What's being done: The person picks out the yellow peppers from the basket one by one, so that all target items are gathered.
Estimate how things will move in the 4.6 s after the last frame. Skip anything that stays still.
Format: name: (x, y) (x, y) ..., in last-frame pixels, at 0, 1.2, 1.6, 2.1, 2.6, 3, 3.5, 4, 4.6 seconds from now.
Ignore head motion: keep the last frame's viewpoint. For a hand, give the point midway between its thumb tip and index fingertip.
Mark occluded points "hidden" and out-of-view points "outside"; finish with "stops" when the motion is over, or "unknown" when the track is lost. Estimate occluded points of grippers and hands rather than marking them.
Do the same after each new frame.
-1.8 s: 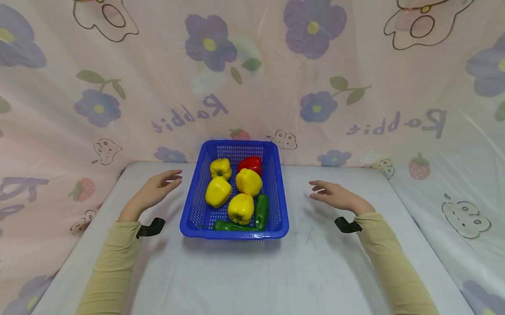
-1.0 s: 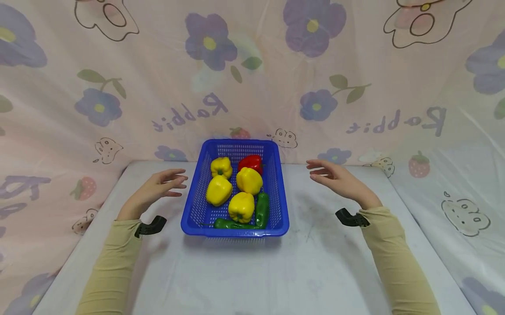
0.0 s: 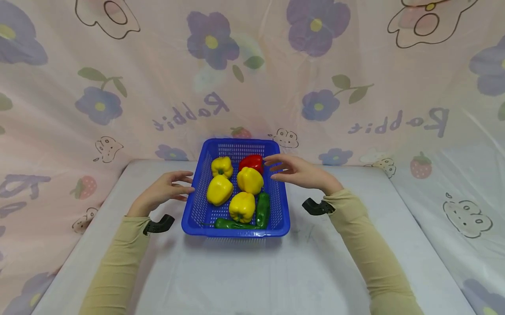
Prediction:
right hand: (270, 170) (243, 186) (242, 192) (244, 202) (244, 205) stops

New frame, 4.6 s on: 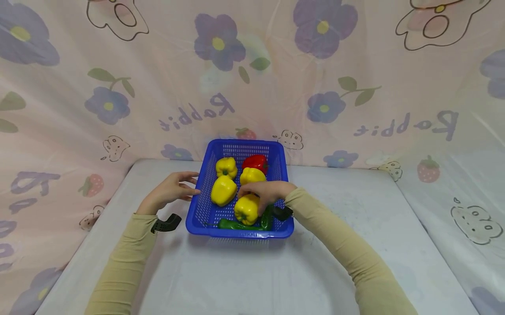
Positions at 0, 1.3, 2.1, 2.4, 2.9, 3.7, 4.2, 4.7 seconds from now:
yellow bell pepper: (247, 209) (252, 196) (280, 171) (295, 166) (309, 169) (306, 179) stops
right hand: (250, 209) (257, 193) (289, 168) (304, 163) (318, 165) (316, 172) stops

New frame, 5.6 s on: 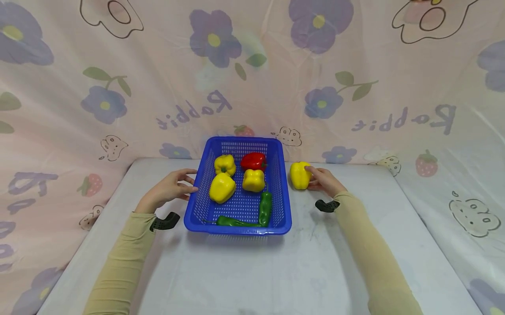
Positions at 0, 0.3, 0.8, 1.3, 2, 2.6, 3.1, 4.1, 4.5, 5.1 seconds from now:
right hand: (311, 170) (312, 170) (314, 171) (321, 167) (317, 151) (297, 144) (277, 146) (260, 158) (258, 162) (257, 164)

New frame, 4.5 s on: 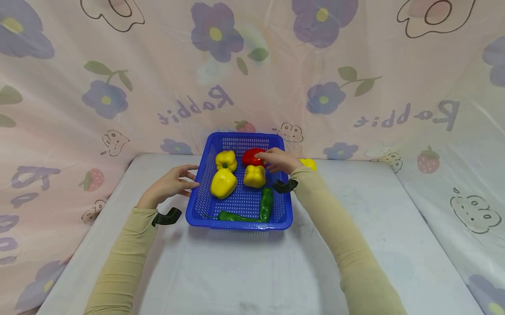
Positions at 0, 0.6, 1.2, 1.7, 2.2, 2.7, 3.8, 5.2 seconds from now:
yellow bell pepper: (254, 177) (254, 177) (254, 177) (254, 178) (253, 179) (253, 181) (250, 182) (260, 167)
right hand: (260, 159) (258, 160) (256, 165) (255, 170) (253, 176) (254, 175) (254, 178) (265, 161)

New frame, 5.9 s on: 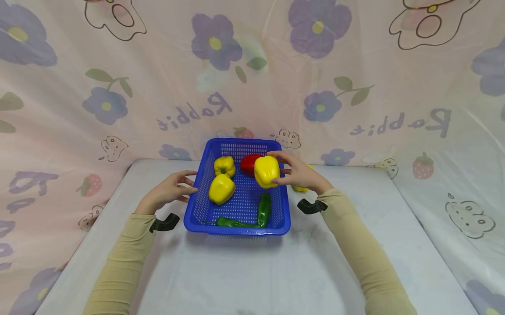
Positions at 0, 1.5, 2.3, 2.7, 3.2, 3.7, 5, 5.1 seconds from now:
yellow bell pepper: (267, 171) (321, 170) (332, 178) (329, 181) (325, 182) stops
right hand: (272, 168) (330, 167) (340, 175) (338, 179) (334, 179) (333, 180) (333, 157) (331, 155)

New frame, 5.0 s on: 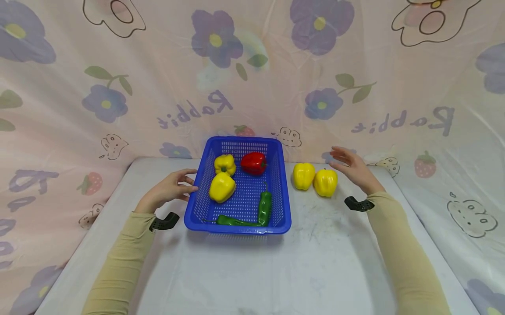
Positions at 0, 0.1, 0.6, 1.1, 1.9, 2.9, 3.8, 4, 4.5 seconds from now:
right hand: (335, 156) (332, 154) (313, 145) (287, 145) (251, 161) (237, 167) (230, 176) (230, 178) (229, 181)

